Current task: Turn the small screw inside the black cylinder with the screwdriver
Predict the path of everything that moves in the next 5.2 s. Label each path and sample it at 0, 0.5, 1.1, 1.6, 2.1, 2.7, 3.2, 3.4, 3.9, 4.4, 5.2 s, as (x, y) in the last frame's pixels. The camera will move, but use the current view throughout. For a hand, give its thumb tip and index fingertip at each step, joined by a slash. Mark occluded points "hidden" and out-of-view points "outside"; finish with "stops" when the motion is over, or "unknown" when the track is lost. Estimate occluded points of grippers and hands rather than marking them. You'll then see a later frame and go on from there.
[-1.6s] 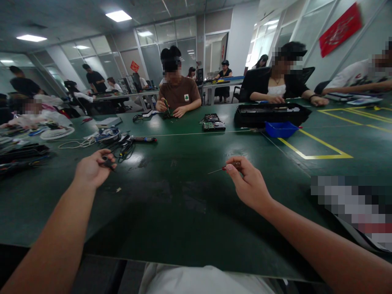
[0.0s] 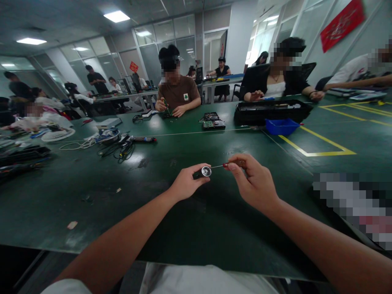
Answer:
right hand: (229, 165)/(228, 161) (231, 165)/(229, 163) (228, 161)/(229, 162) (227, 166)/(225, 168) (228, 163)/(222, 164) (230, 165)/(223, 157) (240, 151)/(236, 158) (236, 156)/(232, 162) (228, 159)/(224, 163) (227, 163)/(224, 165) (230, 164)/(227, 166)

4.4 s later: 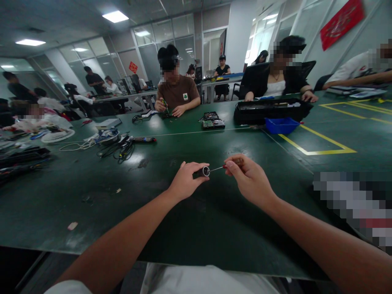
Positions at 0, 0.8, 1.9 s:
black cylinder with silver rim: (203, 171) (203, 173) (188, 162)
left hand: (208, 178)/(210, 165) (207, 179)/(209, 167) (197, 162)/(194, 161)

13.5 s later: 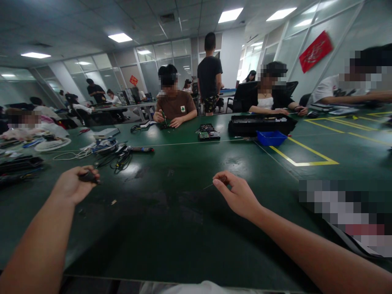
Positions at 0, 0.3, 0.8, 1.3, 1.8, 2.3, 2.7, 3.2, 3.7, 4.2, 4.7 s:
small red-handled screwdriver: (215, 183) (215, 183) (217, 181) (216, 180) (217, 179) (219, 180) (218, 176) (221, 174) (220, 176) (220, 176) (219, 180)
black cylinder with silver rim: (89, 177) (134, 170) (186, 177) (195, 182) stops
left hand: (90, 173)/(90, 168) (136, 167)/(138, 162) (189, 174)/(192, 172) (201, 189)/(203, 181) (202, 188)/(203, 178) (204, 191)/(205, 181) (203, 190)/(204, 181) (202, 187)/(203, 178) (203, 189)/(204, 179) stops
right hand: (214, 180)/(213, 182) (215, 180)/(213, 182) (216, 179)/(215, 181) (219, 180)/(215, 177) (217, 179)/(216, 177) (224, 175)/(217, 173) (221, 173)/(219, 172) (226, 168)/(223, 172) (223, 171)/(220, 173) (222, 172)/(219, 173) (220, 176)/(218, 179)

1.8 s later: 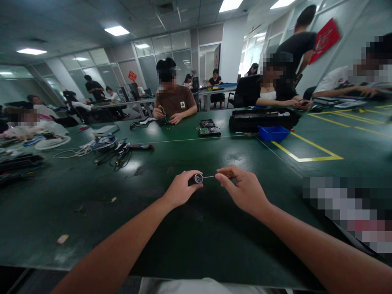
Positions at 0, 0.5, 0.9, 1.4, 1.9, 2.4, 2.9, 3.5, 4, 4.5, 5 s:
small red-handled screwdriver: (217, 176) (219, 177) (218, 173) (221, 170) (220, 172) (219, 173) (219, 176) (220, 178) (225, 170) (220, 174) (219, 178)
right hand: (217, 176)/(216, 174) (224, 172)/(217, 170) (221, 169)/(219, 169) (226, 164)/(223, 168) (223, 168)/(220, 170) (222, 169)/(219, 170) (220, 172)/(218, 176) (222, 170)/(217, 167) (230, 160)/(227, 166) (220, 168)/(222, 175) (219, 174)/(217, 178)

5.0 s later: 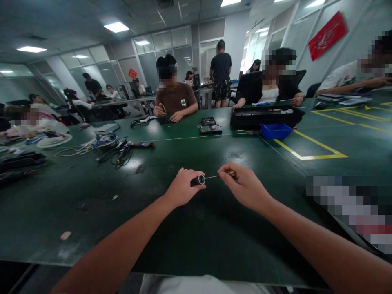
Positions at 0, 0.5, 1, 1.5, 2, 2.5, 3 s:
small red-handled screwdriver: (220, 176) (220, 176) (219, 175) (224, 169) (223, 172) (224, 173) (224, 168)
black cylinder with silver rim: (198, 180) (198, 180) (197, 178) (198, 178) (199, 180) (197, 178) (190, 172)
left hand: (205, 186)/(205, 177) (204, 186)/(204, 177) (203, 184)/(203, 175) (203, 183)/(205, 172) (204, 186)/(206, 174) (201, 184)/(203, 174) (196, 175)/(196, 168)
right hand: (220, 172)/(218, 176) (221, 171)/(214, 163) (222, 171)/(218, 161) (229, 158)/(227, 166) (224, 165)/(224, 172) (223, 167)/(224, 172) (224, 167)/(226, 166)

